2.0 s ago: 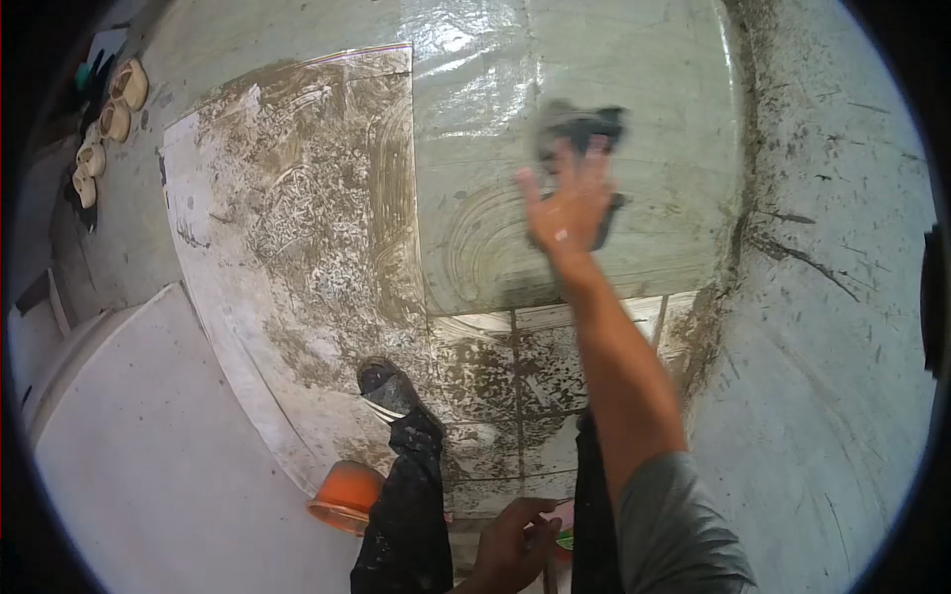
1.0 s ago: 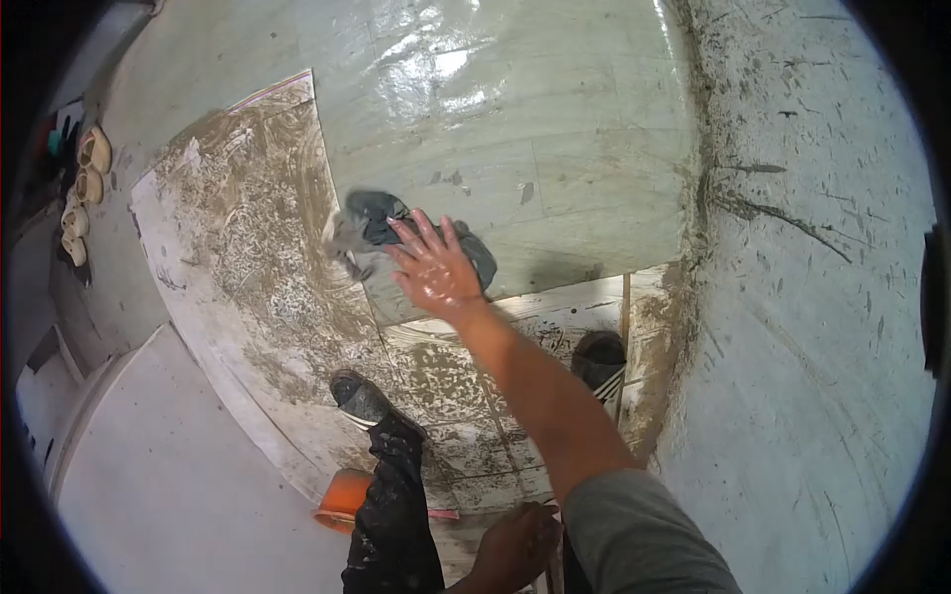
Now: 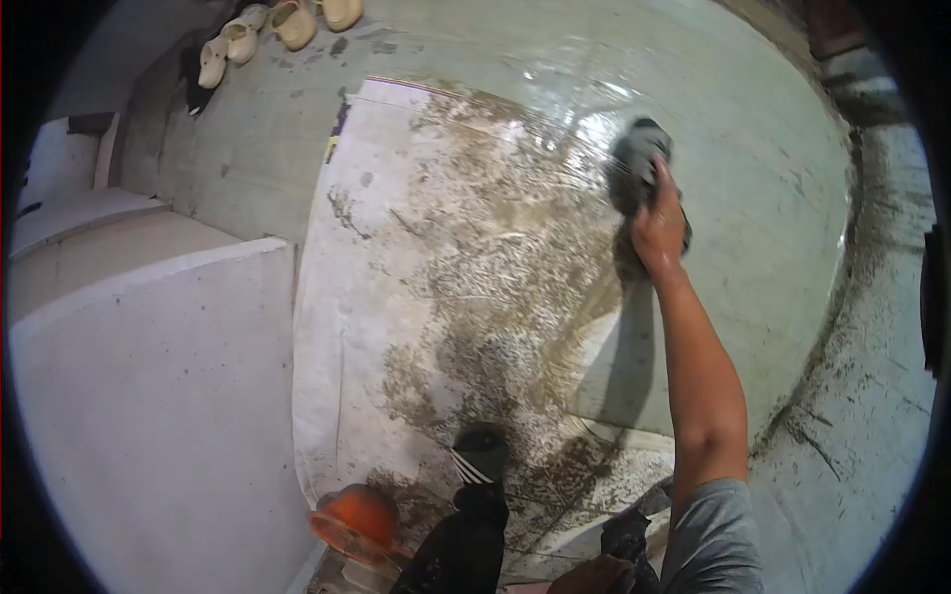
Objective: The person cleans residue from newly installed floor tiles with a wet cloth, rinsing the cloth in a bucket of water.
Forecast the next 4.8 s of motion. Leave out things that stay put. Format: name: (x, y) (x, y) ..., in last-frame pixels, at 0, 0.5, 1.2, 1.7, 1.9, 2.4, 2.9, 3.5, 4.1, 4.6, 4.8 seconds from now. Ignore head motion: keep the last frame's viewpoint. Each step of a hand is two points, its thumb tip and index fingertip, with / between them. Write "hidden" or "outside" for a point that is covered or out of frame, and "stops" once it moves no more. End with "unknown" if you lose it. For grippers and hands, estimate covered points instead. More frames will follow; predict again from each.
dark gray wet cloth: (643, 172) (516, 136) (561, 225) (446, 358) (444, 387) (528, 314) (590, 217) (538, 332) (448, 359) (428, 218) (509, 347)
left hand: (624, 584)/(624, 569) (589, 582)/(580, 574) outside/(611, 592) outside outside outside outside outside outside outside/(595, 593) outside
right hand: (649, 200)/(657, 157) (544, 142)/(508, 117) (585, 248)/(555, 217) (465, 380)/(443, 364) (458, 409)/(431, 388) (552, 329)/(537, 300) (602, 233)/(601, 200) (550, 320)/(546, 299) (451, 374)/(435, 349) (430, 248)/(426, 212) (537, 368)/(509, 344)

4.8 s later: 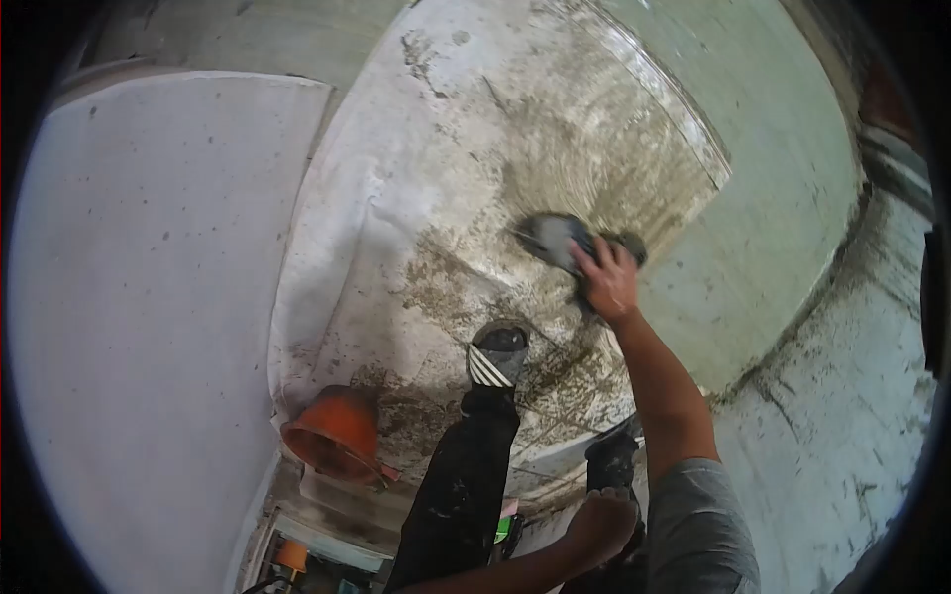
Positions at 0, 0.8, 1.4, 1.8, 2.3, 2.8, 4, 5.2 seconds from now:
dark gray wet cloth: (572, 245) (548, 315) (660, 445) (502, 363) (650, 441) (520, 387) (472, 404) (552, 491)
left hand: (620, 525)/(615, 516) (561, 552)/(555, 539) (523, 547)/(518, 536) (479, 562)/(479, 547) (481, 532)/(480, 524) (483, 527)/(484, 516) (431, 533)/(427, 523) (436, 545)/(430, 540)
right hand: (595, 272)/(576, 242) (542, 340)/(549, 312) (651, 452)/(658, 454) (488, 384)/(488, 364) (633, 444)/(641, 440) (490, 409)/(511, 396) (464, 419)/(468, 410) (553, 488)/(564, 488)

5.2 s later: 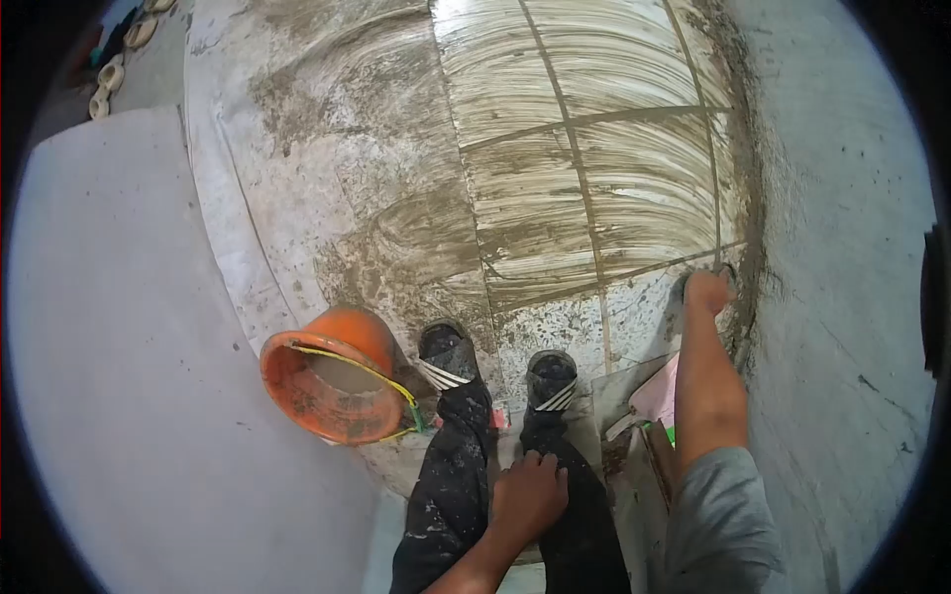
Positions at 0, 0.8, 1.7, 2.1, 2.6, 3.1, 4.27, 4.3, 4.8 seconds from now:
dark gray wet cloth: (706, 276) (671, 201) (308, 387) (354, 366) (288, 425) (340, 382) (311, 405) (304, 410) (309, 455)
left hand: (562, 471)/(549, 467) (567, 475)/(557, 471) (343, 445)/(346, 439) (350, 454)/(356, 445) (320, 455)/(330, 433) (336, 442)/(357, 425) (310, 445)/(329, 420) (305, 447)/(322, 418) (336, 445)/(348, 426)
right hand: (702, 269)/(716, 260) (669, 222)/(672, 213) (328, 414)/(304, 381) (363, 375)/(365, 357) (315, 449)/(297, 429) (348, 385)/(352, 375) (333, 437)/(325, 420) (331, 449)/(323, 434) (276, 487)/(260, 455)

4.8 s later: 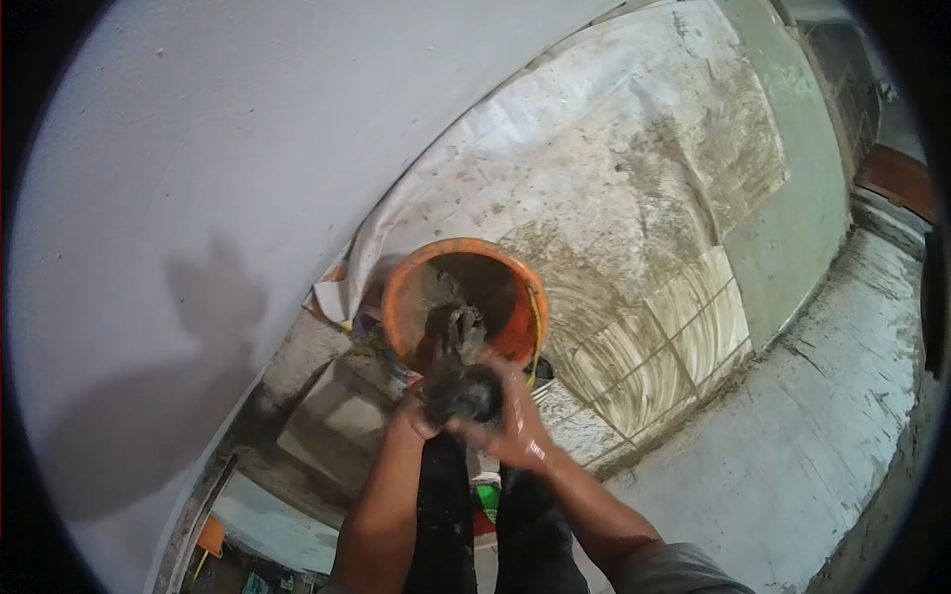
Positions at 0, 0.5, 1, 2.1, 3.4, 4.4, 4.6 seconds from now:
dark gray wet cloth: (461, 379) (456, 366) (455, 295) (472, 395) (477, 397) (507, 493) (488, 454)
left hand: (439, 370)/(462, 364) (453, 376)/(462, 368) (452, 289)/(456, 289) (432, 397)/(492, 388) (467, 409)/(504, 394) (494, 551)/(508, 523) (496, 494)/(507, 478)
right hand: (467, 408)/(482, 366) (462, 299)/(449, 302) (456, 303)/(463, 306) (511, 368)/(469, 349) (480, 326)/(447, 318) (488, 527)/(514, 506) (459, 458)/(492, 449)

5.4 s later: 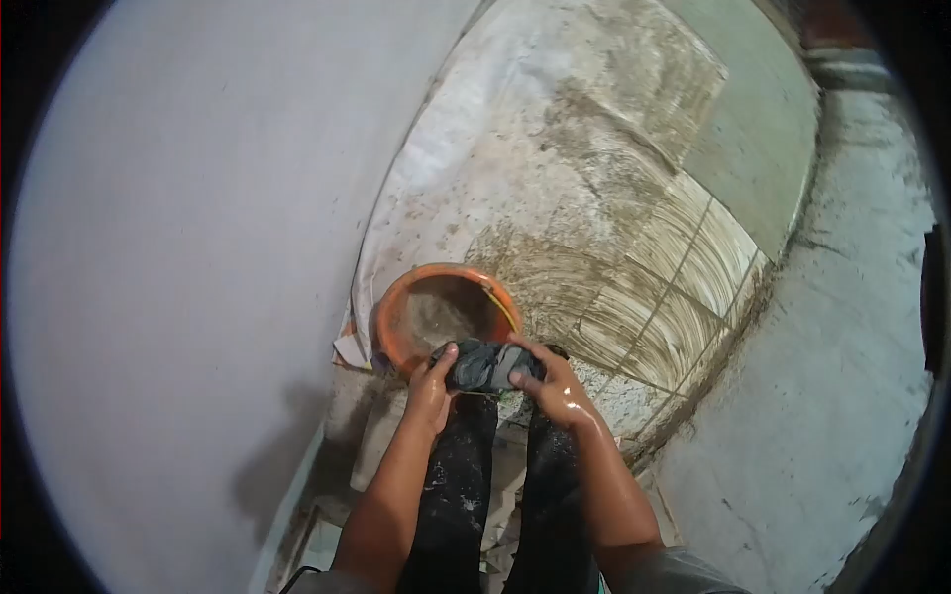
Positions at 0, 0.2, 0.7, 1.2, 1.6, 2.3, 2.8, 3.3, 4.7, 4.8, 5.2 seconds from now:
dark gray wet cloth: (489, 367) (520, 376) (643, 409) (705, 397) (721, 396) (689, 353) (720, 225) (702, 340) (640, 391) (659, 385) (612, 357)
left hand: (453, 348)/(458, 345) (471, 337)/(480, 340) (646, 450)/(639, 436) (589, 487)/(588, 470) (648, 482)/(649, 464) (679, 448)/(688, 429) (699, 385)/(708, 364) (685, 400)/(692, 378) (642, 469)/(652, 450) (602, 461)/(609, 441) (583, 465)/(586, 444)
right hand: (511, 378)/(512, 342) (559, 408)/(572, 395) (638, 452)/(639, 443) (688, 452)/(687, 460) (714, 404)/(722, 406) (690, 349)/(695, 374) (698, 217)/(714, 205) (697, 336)/(710, 336) (649, 393)/(654, 380) (672, 390)/(679, 379) (598, 353)/(620, 348)

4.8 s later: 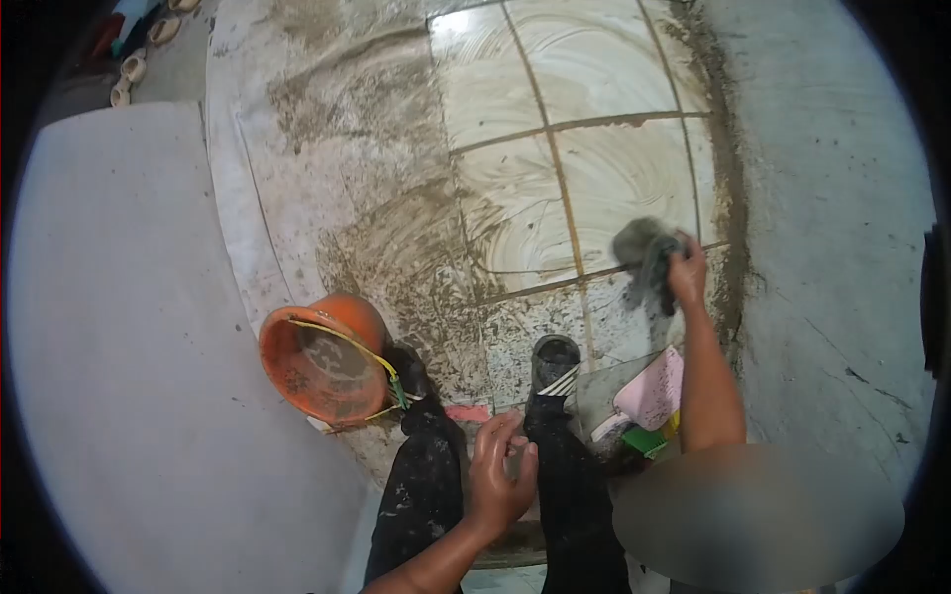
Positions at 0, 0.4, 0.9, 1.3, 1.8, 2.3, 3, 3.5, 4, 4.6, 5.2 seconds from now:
dark gray wet cloth: (649, 258) (542, 271) (430, 313) (403, 173) (470, 411) (373, 272) (460, 231) (497, 410) (667, 259) (461, 353) (333, 87)
left hand: (530, 448)/(518, 417) (500, 465)/(488, 433) (441, 459)/(425, 427) (422, 457)/(406, 430) (455, 475)/(443, 447) (431, 467)/(409, 440) (478, 474)/(467, 449) (495, 463)/(489, 437) (509, 463)/(511, 439) (460, 446)/(443, 417) (328, 373)/(312, 344)
right hand: (673, 254)/(675, 231) (522, 279)/(541, 254) (456, 328)/(435, 284) (415, 194)/(385, 164) (485, 414)/(462, 408) (381, 290)/(360, 287) (480, 256)/(450, 240) (502, 419)/(492, 402) (664, 278)/(669, 252) (466, 362)/(461, 337) (326, 69)/(328, 54)

